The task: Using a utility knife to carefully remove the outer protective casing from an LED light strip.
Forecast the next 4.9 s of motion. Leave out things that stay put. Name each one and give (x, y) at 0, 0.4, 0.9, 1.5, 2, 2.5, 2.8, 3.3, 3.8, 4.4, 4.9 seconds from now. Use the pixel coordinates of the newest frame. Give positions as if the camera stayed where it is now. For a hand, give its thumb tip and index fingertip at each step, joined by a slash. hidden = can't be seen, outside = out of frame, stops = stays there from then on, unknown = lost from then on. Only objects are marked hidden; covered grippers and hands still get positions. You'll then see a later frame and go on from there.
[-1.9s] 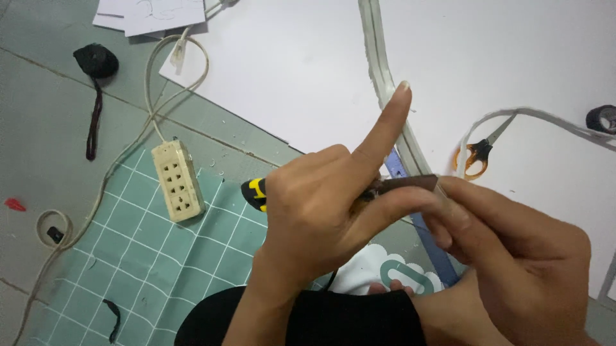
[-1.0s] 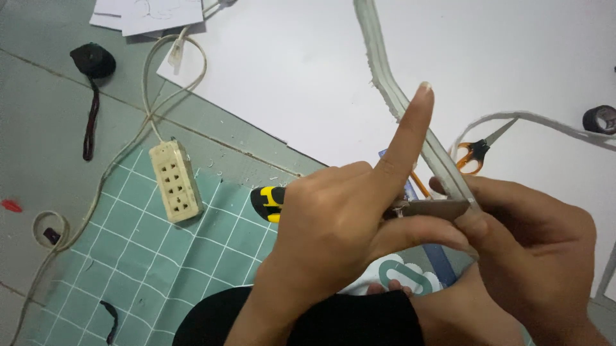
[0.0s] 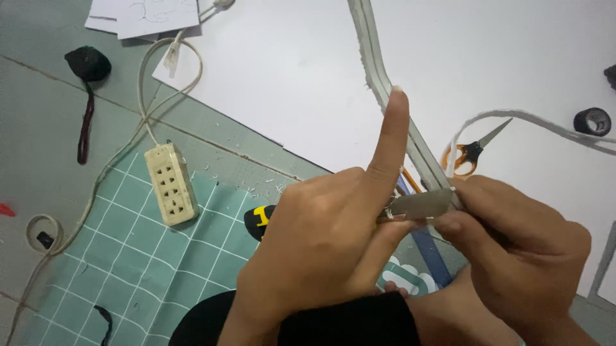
black and yellow utility knife: (366, 214) (369, 217) (369, 225) (370, 226) (366, 223) (365, 219) (354, 212) (328, 192) (333, 186) (362, 210) (367, 215)
white LED light strip: (453, 200) (451, 200) (444, 205) (444, 211) (439, 205) (432, 202) (450, 199) (423, 199) (445, 195) (426, 191) (427, 192)
left hand: (416, 218)/(395, 102) (421, 222)/(409, 109) (414, 235)/(411, 112) (416, 236)/(419, 119) (418, 234)/(433, 131) (424, 230)/(412, 106) (412, 207)/(387, 87) (397, 189)/(393, 173) (352, 167)/(352, 82) (437, 224)/(369, 81) (418, 219)/(372, 88)
right hand: (440, 222)/(444, 193) (455, 225)/(440, 189) (452, 233)/(435, 181) (447, 239)/(433, 183) (446, 236)/(427, 191) (449, 226)/(422, 215) (467, 215)/(428, 186) (441, 206)/(404, 208) (434, 211)/(415, 177) (455, 230)/(431, 194) (438, 227)/(419, 202)

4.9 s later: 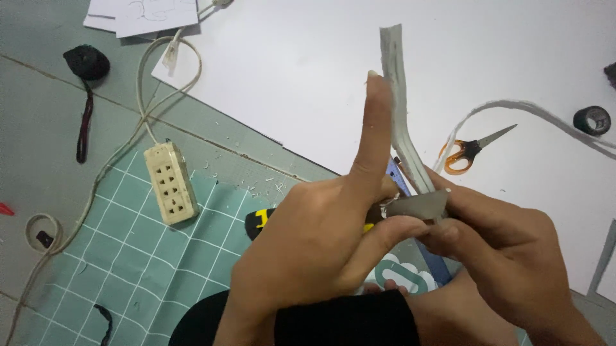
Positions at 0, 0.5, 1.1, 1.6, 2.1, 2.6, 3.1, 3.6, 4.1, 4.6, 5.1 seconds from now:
black and yellow utility knife: (368, 216) (366, 215) (359, 214) (357, 215) (356, 210) (346, 198) (299, 151) (341, 185) (313, 169) (373, 202) (366, 203)
white LED light strip: (426, 192) (427, 193) (434, 195) (427, 194) (423, 189) (426, 200) (426, 200) (423, 184) (451, 180) (449, 191) (423, 181)
left hand: (418, 221)/(373, 89) (432, 232)/(389, 97) (441, 229)/(406, 107) (441, 233)/(411, 107) (436, 219)/(386, 91) (425, 201)/(390, 89) (340, 133)/(302, 58) (417, 172)/(385, 140) (360, 152)/(345, 97) (457, 211)/(396, 85) (461, 209)/(402, 85)
right hand: (438, 228)/(419, 202) (436, 221)/(428, 190) (450, 221)/(421, 216) (451, 219)/(436, 244) (455, 215)/(458, 259) (449, 208)/(444, 248) (455, 183)/(402, 202) (439, 193)/(424, 176) (479, 159)/(417, 172) (475, 179)/(431, 194) (466, 193)/(407, 193)

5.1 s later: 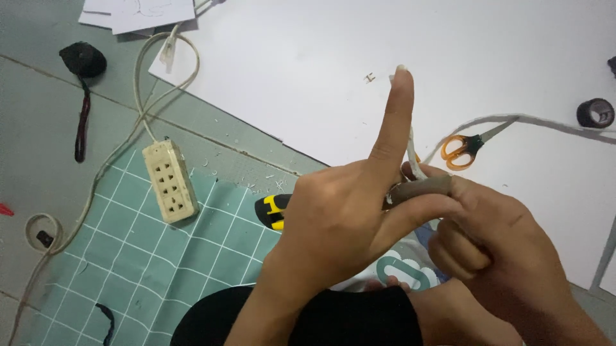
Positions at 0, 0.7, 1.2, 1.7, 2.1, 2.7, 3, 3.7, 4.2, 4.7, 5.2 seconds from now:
black and yellow utility knife: (366, 200) (372, 206) (363, 205) (363, 209) (359, 199) (363, 212) (363, 207) (365, 200) (352, 188) (327, 173) (337, 177)
white LED light strip: (424, 178) (422, 184) (414, 191) (415, 196) (411, 230) (412, 191) (411, 184) (413, 175) (404, 210) (436, 183) (426, 191)
left hand: (461, 205)/(400, 81) (455, 201)/(408, 87) (448, 222)/(424, 100) (447, 230)/(428, 109) (436, 197)/(415, 98) (444, 227)/(369, 71) (443, 214)/(358, 67) (438, 190)/(367, 74) (407, 159)/(352, 81) (404, 181)/(366, 85) (403, 170)/(390, 120)
right hand: (467, 189)/(408, 190) (456, 203)/(409, 190) (451, 221)/(408, 193) (442, 225)/(406, 203) (427, 249)/(406, 221) (451, 210)/(410, 187) (447, 206)/(410, 177) (444, 199)/(420, 206) (422, 220)/(393, 195) (463, 175)/(418, 165) (449, 179)/(428, 199)

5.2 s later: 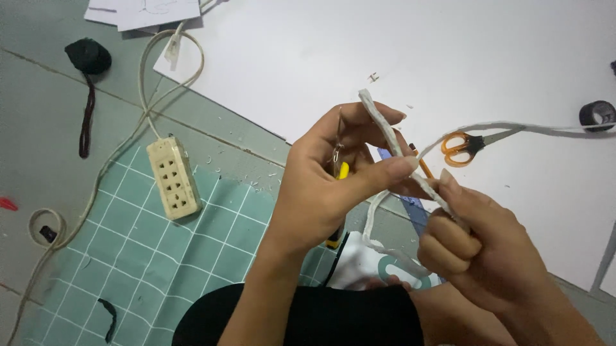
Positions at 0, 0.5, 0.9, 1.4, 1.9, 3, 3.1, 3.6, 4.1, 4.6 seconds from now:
black and yellow utility knife: (341, 176) (350, 184) (371, 205) (371, 210) (369, 214) (335, 185) (329, 181) (349, 187) (341, 189) (369, 217)
white LED light strip: (430, 191) (409, 191) (434, 162) (445, 162) (464, 167) (385, 197) (387, 197) (435, 190) (439, 195) (463, 197)
left hand: (407, 170)/(395, 119) (421, 182)/(418, 117) (439, 198)/(447, 117) (453, 208)/(462, 130) (424, 202)/(467, 146) (356, 123)/(356, 128) (342, 116)/(348, 121) (404, 153)/(404, 153) (370, 127)/(389, 128) (401, 152)/(415, 160)
right hand: (453, 180)/(431, 200) (454, 176)/(435, 147) (442, 161)/(457, 113) (459, 167)/(488, 139) (465, 182)/(511, 122) (390, 230)/(365, 215) (392, 232)/(375, 215) (430, 161)/(409, 169) (438, 212)/(409, 199) (449, 210)/(439, 209)

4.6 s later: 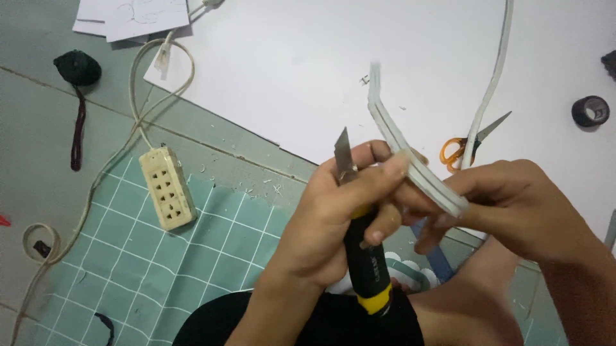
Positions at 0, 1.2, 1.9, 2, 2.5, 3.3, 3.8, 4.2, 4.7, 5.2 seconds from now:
black and yellow utility knife: (361, 226) (344, 207) (341, 196) (350, 197) (361, 201) (357, 212) (356, 215) (355, 214) (349, 207) (353, 215)
white LED light strip: (452, 204) (432, 167) (434, 172) (435, 172) (416, 177) (420, 183) (420, 187) (422, 187) (417, 185) (419, 197)
left hand: (390, 161)/(404, 168) (372, 140)/(381, 137) (390, 168)/(344, 112) (398, 178)/(346, 110) (437, 196)/(363, 85) (461, 201)/(409, 111) (465, 210)/(422, 118) (469, 218)/(429, 119) (454, 210)/(432, 130) (450, 235)/(428, 133)
right hand: (440, 216)/(431, 215) (443, 183)/(435, 154) (451, 173)/(420, 176) (453, 173)/(419, 169) (436, 200)/(415, 175) (442, 223)/(434, 193) (444, 226)/(434, 209) (443, 238)/(431, 210) (432, 234)/(419, 216) (430, 240)/(431, 223)

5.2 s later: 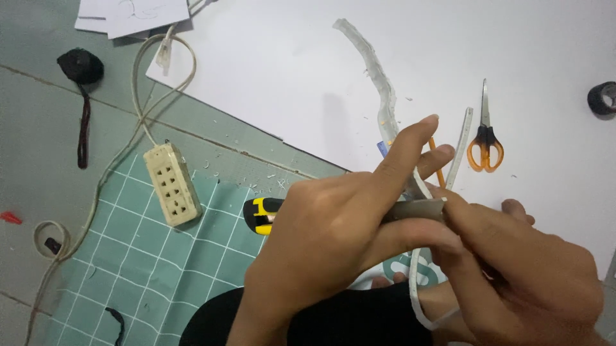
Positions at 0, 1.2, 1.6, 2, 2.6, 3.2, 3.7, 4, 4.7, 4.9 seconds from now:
black and yellow utility knife: (346, 212) (347, 203) (343, 202) (345, 209) (345, 209) (342, 211) (344, 184) (329, 174) (289, 183) (316, 191)
white LED light strip: (421, 189) (408, 184) (407, 184) (410, 189) (404, 188) (399, 194) (420, 166) (408, 191) (427, 175) (430, 189)
left hand: (450, 232)/(425, 122) (432, 236)/(432, 141) (432, 226)/(439, 157) (427, 255)/(428, 129) (428, 247)/(431, 148) (423, 241)/(432, 179) (427, 210)/(400, 83) (376, 145)/(364, 106) (298, 119)/(278, 69) (348, 135)/(326, 83)
right hand: (433, 235)/(434, 217) (441, 240)/(428, 195) (449, 236)/(429, 196) (451, 228)/(430, 181) (452, 234)/(431, 197) (440, 254)/(419, 216) (436, 187)/(413, 158) (416, 213)/(400, 133) (456, 212)/(426, 172) (444, 228)/(432, 165)

